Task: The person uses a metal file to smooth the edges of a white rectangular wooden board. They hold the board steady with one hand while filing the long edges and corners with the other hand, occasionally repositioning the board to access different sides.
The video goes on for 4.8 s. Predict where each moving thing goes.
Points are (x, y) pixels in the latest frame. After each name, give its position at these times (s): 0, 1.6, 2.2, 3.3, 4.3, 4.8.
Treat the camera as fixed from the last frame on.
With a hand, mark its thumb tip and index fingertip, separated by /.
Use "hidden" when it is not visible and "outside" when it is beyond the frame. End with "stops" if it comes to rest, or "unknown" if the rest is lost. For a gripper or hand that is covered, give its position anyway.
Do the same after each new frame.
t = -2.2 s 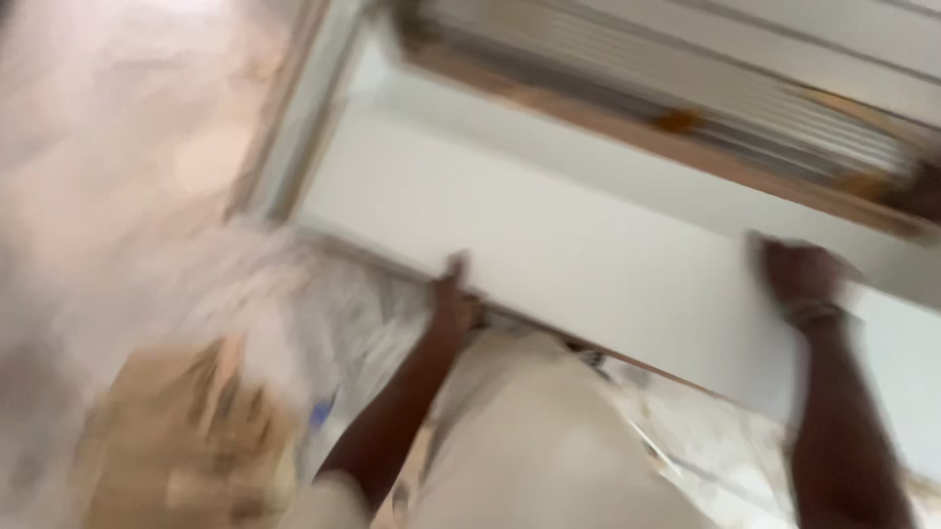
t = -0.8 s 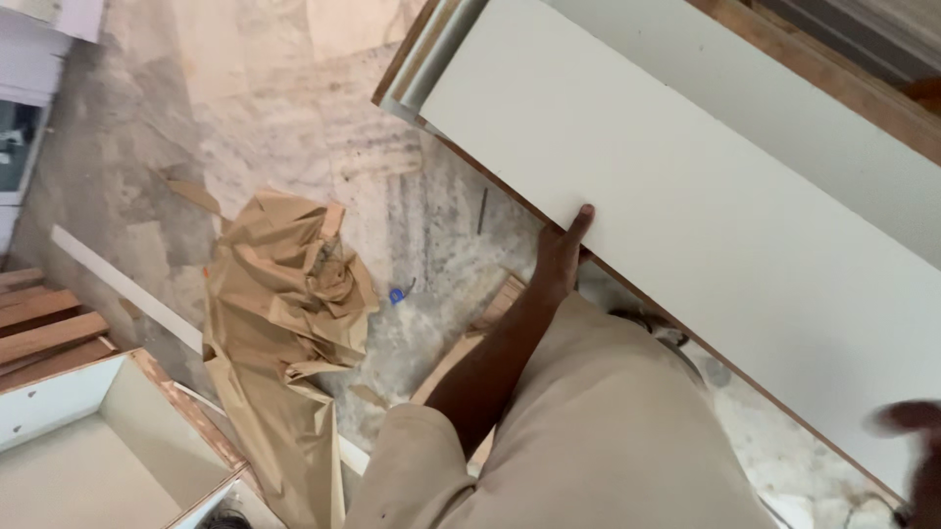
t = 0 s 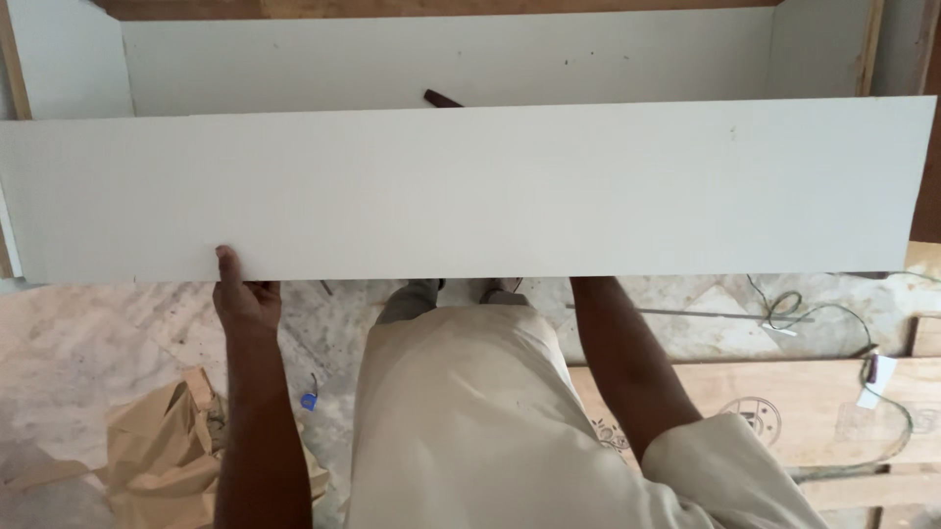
white rectangular board: (470, 191) (577, 239) (576, 236) (494, 255) stops
metal file with black and yellow handle: (444, 100) (579, 335) (556, 294) (613, 407) (578, 418) (565, 457)
left hand: (227, 253)/(240, 244) (433, 154)/(405, 130) (420, 157)/(391, 126) (428, 173)/(411, 109) (379, 259)/(367, 193) (387, 274)/(379, 209)
right hand: (513, 253)/(521, 244) (565, 314)/(555, 317) (539, 277)/(531, 275) (561, 362)/(562, 349) (541, 403)/(529, 391) (524, 426)/(515, 417)

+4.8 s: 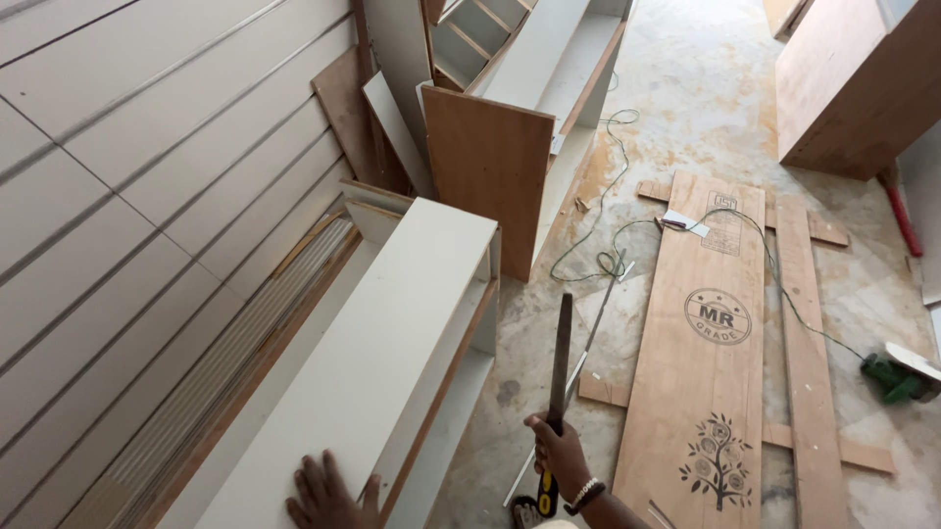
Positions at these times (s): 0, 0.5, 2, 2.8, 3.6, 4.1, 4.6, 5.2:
metal file with black and yellow handle: (557, 397) (470, 421) (475, 427) (391, 331) (398, 323) stops
left hand: (376, 478)/(323, 455) (391, 470)/(342, 440) (386, 471)/(338, 440) (386, 466)/(334, 428) stops
right hand: (531, 421)/(527, 427) (453, 452)/(451, 457) (456, 461)/(458, 466) (397, 362)/(396, 362) (400, 346)/(398, 352) stops

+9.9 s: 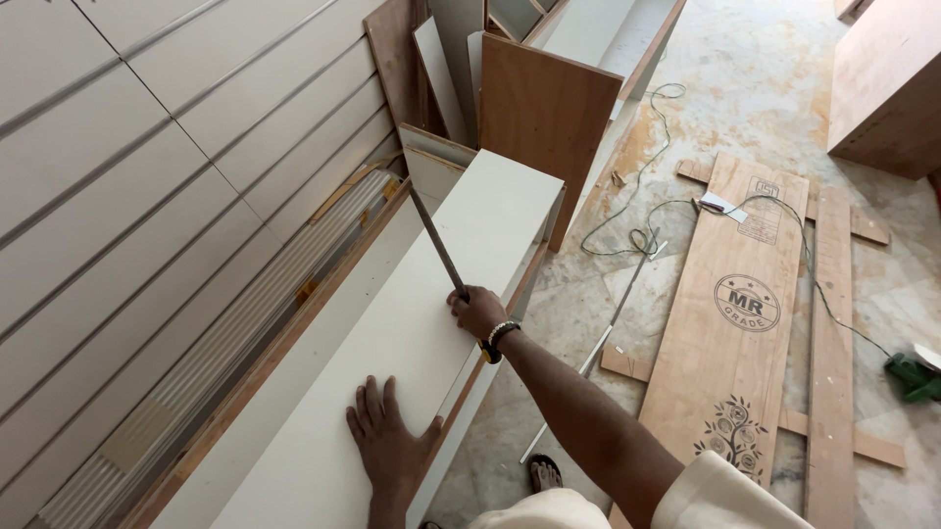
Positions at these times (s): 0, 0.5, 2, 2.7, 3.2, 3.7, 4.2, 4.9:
metal file with black and yellow handle: (453, 276) (455, 276) (543, 408) (508, 402) (516, 397) stops
left hand: (438, 419)/(388, 377) (437, 418)/(388, 377) (435, 414)/(395, 387) (484, 414)/(485, 415) (483, 401)/(484, 416) (444, 372)/(441, 379) (440, 370)/(443, 375) (458, 386)/(451, 387)
right hand: (453, 299)/(451, 306) (454, 299)/(453, 306) (522, 427)/(523, 432) (496, 423)/(482, 417) (504, 420)/(491, 412) (506, 417)/(496, 416) stops

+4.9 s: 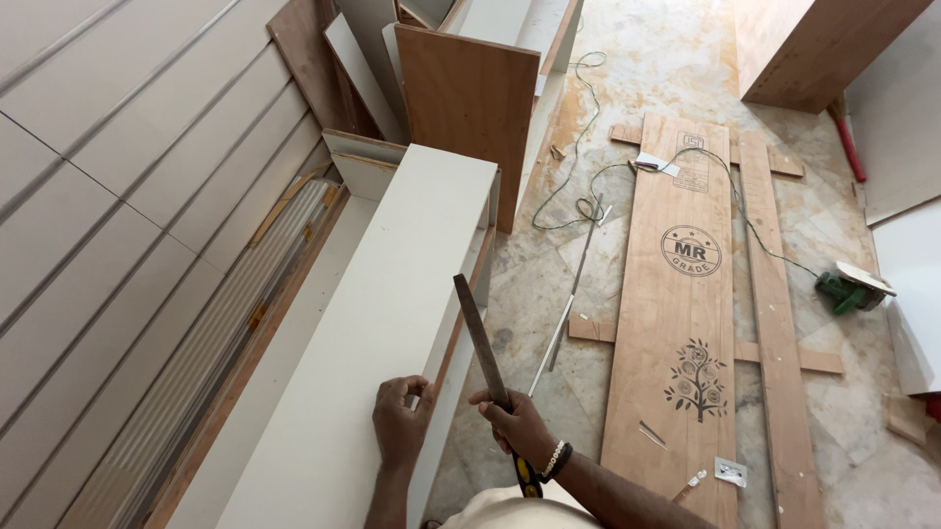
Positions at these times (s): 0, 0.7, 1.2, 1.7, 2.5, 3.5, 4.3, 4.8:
metal file with black and yellow handle: (494, 382) (492, 383) (494, 383) (496, 383) (495, 383) (496, 358) (502, 349) (492, 311)
left hand: (430, 384)/(424, 386) (423, 380)/(425, 392) (427, 381)/(427, 381) (426, 381)/(426, 389) (425, 379)/(428, 381) (410, 372)/(421, 388) (412, 384)/(427, 378) (435, 326)/(441, 314)
right hand: (483, 404)/(476, 404) (482, 404)/(475, 405) (483, 404)/(476, 405) (485, 404)/(479, 405) (485, 405)/(479, 406) (496, 369)/(490, 373) (502, 347)/(493, 355) (495, 302)/(484, 310)

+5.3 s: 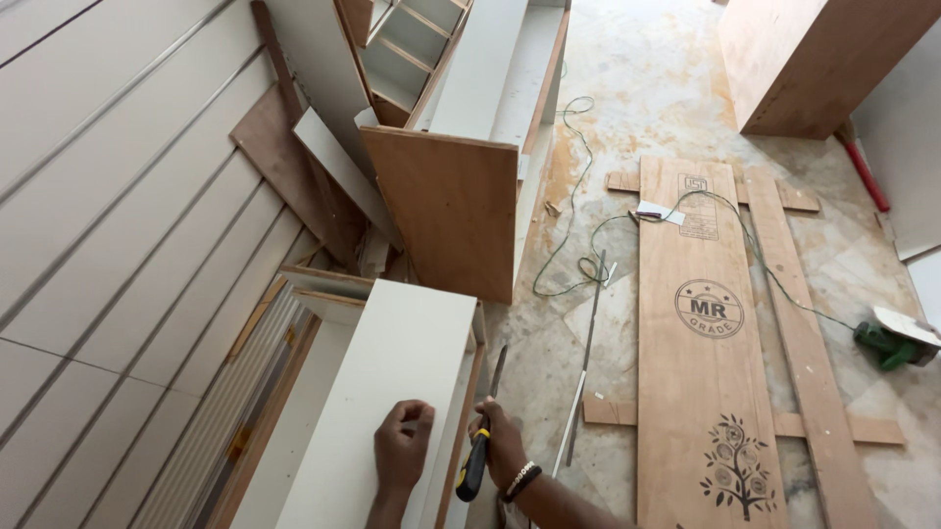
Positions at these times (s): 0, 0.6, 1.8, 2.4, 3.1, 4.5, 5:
metal file with black and yellow handle: (488, 411) (515, 391) (496, 405) (499, 408) stops
left hand: (428, 407)/(425, 410) (427, 388)/(431, 393) (435, 397)/(433, 398) (427, 394)/(434, 394) (441, 394)/(438, 399) stops
right hand: (489, 398)/(476, 410) (520, 375)/(505, 384) (500, 388)/(485, 400) (501, 393)/(487, 404) stops

